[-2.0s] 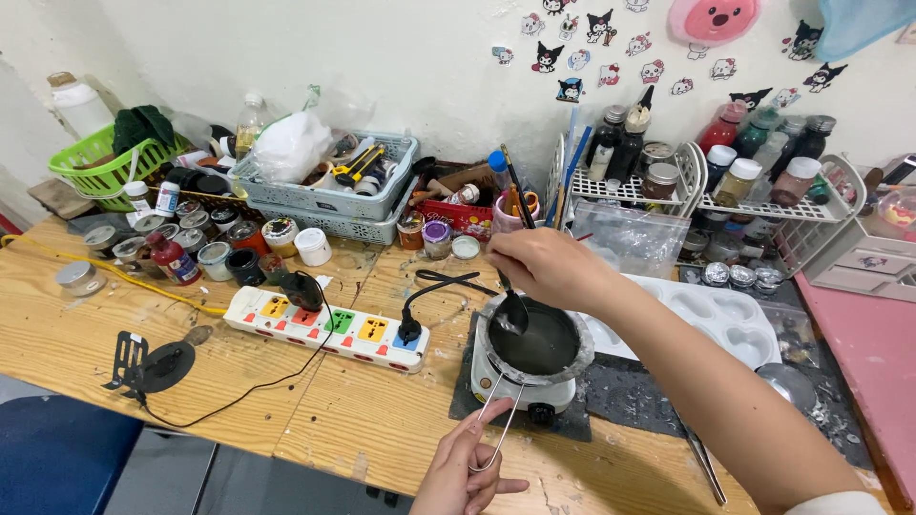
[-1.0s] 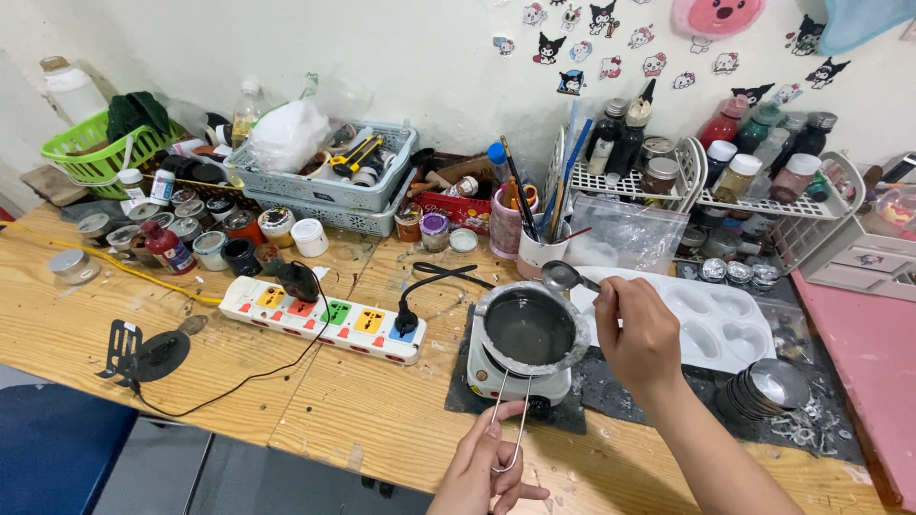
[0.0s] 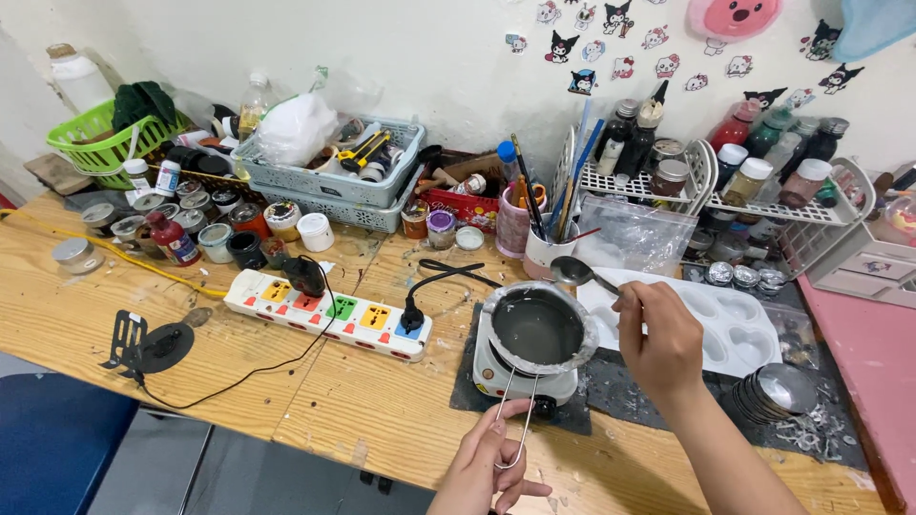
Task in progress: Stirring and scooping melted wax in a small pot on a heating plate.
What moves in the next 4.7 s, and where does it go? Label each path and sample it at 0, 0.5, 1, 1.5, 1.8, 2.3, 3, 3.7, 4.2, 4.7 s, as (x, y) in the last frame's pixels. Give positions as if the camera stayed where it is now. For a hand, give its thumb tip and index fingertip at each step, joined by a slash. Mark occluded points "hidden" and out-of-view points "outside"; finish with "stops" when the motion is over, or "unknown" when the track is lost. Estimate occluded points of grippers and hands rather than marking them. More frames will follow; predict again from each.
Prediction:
metal spoon: (598, 280) (558, 293) (550, 307) (527, 293) (559, 312) (555, 327) (602, 346) (597, 278) (602, 277) (613, 302)
left hand: (498, 416)/(532, 407) (496, 415)/(532, 406) (495, 414)/(530, 407) (493, 413)/(529, 405) (493, 412)/(529, 406) (491, 410)/(526, 404) (489, 412)/(527, 420) (463, 398)/(496, 410) stops
right hand: (623, 292)/(624, 292) (583, 303)/(580, 297) (588, 312)/(584, 310) (570, 302)/(562, 294) (599, 313)/(591, 310) (615, 339)/(603, 339) (668, 367)/(654, 360) (667, 276)/(654, 275) (675, 278)/(658, 278) (687, 292)/(670, 294)

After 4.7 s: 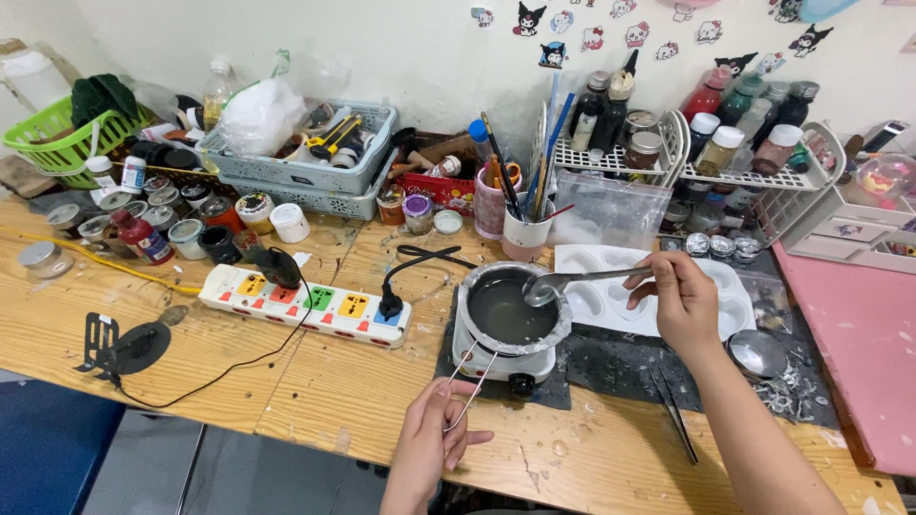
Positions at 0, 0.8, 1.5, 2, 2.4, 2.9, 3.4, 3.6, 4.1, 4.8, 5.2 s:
metal spoon: (587, 278) (589, 253) (582, 270) (594, 259) (599, 281) (614, 296) (624, 304) (628, 315) (621, 321) (613, 326) (579, 322)
right hand: (658, 263)/(642, 267) (661, 247)/(644, 251) (662, 258)/(641, 262) (666, 252)/(648, 255) (672, 277)/(651, 279) (688, 308)/(672, 306) (697, 325)/(684, 320) (698, 340)/(685, 333) (693, 354)/(678, 345) (685, 350)/(667, 346) (647, 338)/(630, 334)

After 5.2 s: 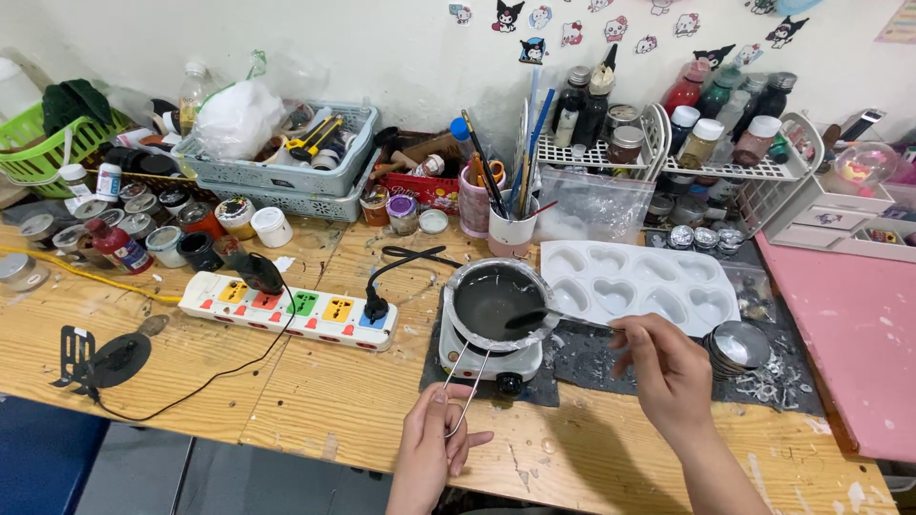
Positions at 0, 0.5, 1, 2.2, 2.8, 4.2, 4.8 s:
metal spoon: (567, 318) (513, 307) (550, 287) (595, 279) (604, 308) (607, 307) (583, 338)
left hand: (437, 388)/(473, 397) (442, 390)/(475, 397) (448, 392)/(478, 401) stops
right hand: (635, 331)/(617, 327) (528, 303)/(529, 296) (585, 272)/(574, 270) (658, 291)/(645, 287) (666, 318)/(652, 318) (679, 291)/(657, 304) (643, 317)/(629, 336)

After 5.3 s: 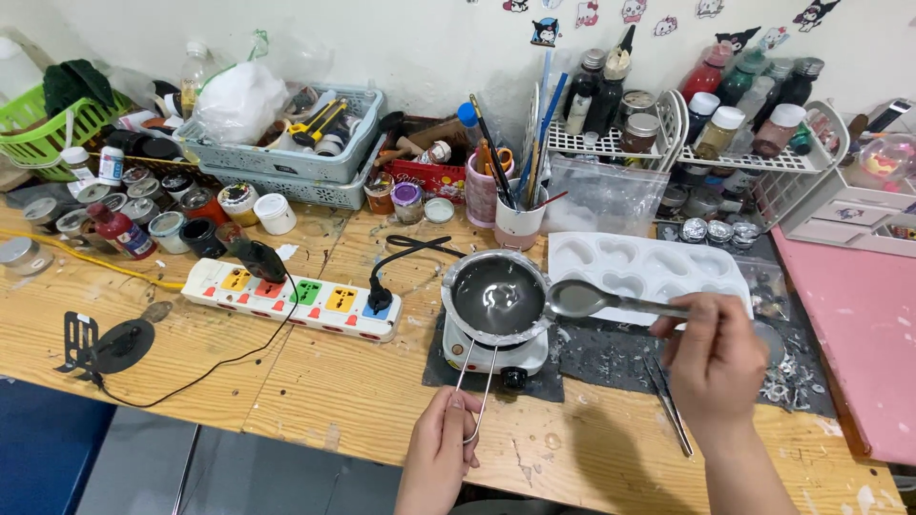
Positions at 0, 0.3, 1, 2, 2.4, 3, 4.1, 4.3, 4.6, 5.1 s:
metal spoon: (618, 303) (600, 320) (588, 319) (600, 273) (600, 287) (605, 297) (498, 298) (515, 336) (538, 324) (543, 325)
left hand: (459, 398)/(480, 413) (461, 400)/(484, 413) (470, 401)/(493, 420) (477, 408)/(497, 419) (475, 402)/(497, 419) (475, 406)/(496, 421) (477, 407)/(497, 423) stops
right hand: (701, 303)/(684, 309) (653, 317)/(642, 325) (637, 316)/(628, 323) (662, 278)/(649, 278) (675, 297)/(659, 295) (674, 306)/(660, 305) (529, 314)/(517, 301) (542, 349)/(527, 334) (577, 368)/(556, 335) (576, 355)/(574, 336)

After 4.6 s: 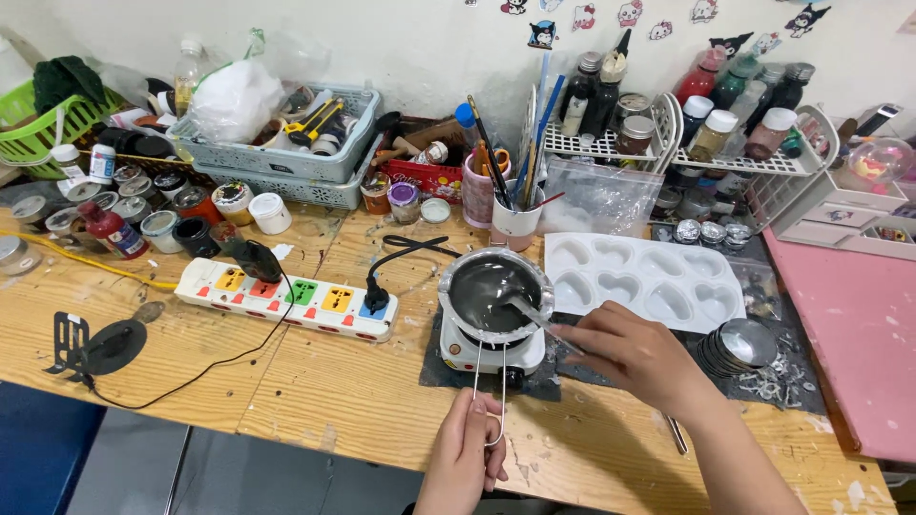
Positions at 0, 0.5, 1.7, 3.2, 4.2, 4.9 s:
metal spoon: (538, 318) (540, 320) (540, 320) (540, 320) (552, 294) (551, 283)
right hand: (576, 362)/(555, 329) (573, 350)/(571, 331) (577, 382)/(572, 364) (600, 387)/(596, 373) (572, 285)/(569, 287) (586, 284)/(577, 278)

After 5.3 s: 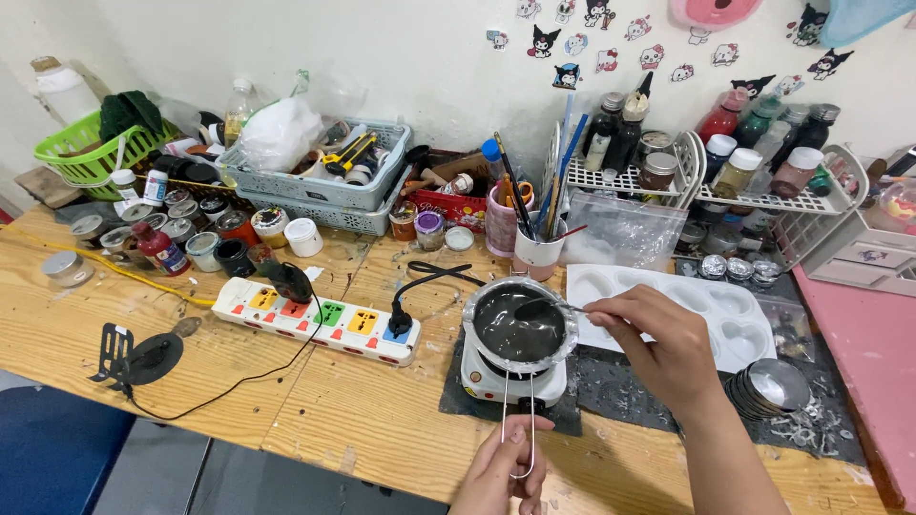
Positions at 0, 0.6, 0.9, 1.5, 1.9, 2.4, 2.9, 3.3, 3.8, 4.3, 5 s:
metal spoon: (563, 308) (577, 268) (579, 269) (578, 265) (581, 275) (585, 275) (591, 270) (584, 306) (552, 297) (523, 290) (518, 289)
left hand: (516, 426)/(548, 430) (441, 401)/(487, 409) (436, 401)/(478, 407) (440, 401)/(482, 408) (441, 402)/(483, 407) (443, 403)/(485, 407) (448, 406)/(489, 409) (484, 421)/(525, 438) (522, 435)/(555, 445) stops
right hand: (600, 316)/(594, 305) (649, 257)/(636, 259) (652, 257)/(636, 260) (651, 257)/(636, 259) (648, 260)/(633, 264) (654, 260)/(637, 265) (663, 256)/(647, 262) (609, 293)/(615, 288) (599, 289)/(593, 285) (575, 299)/(564, 292) (575, 298)/(562, 292)

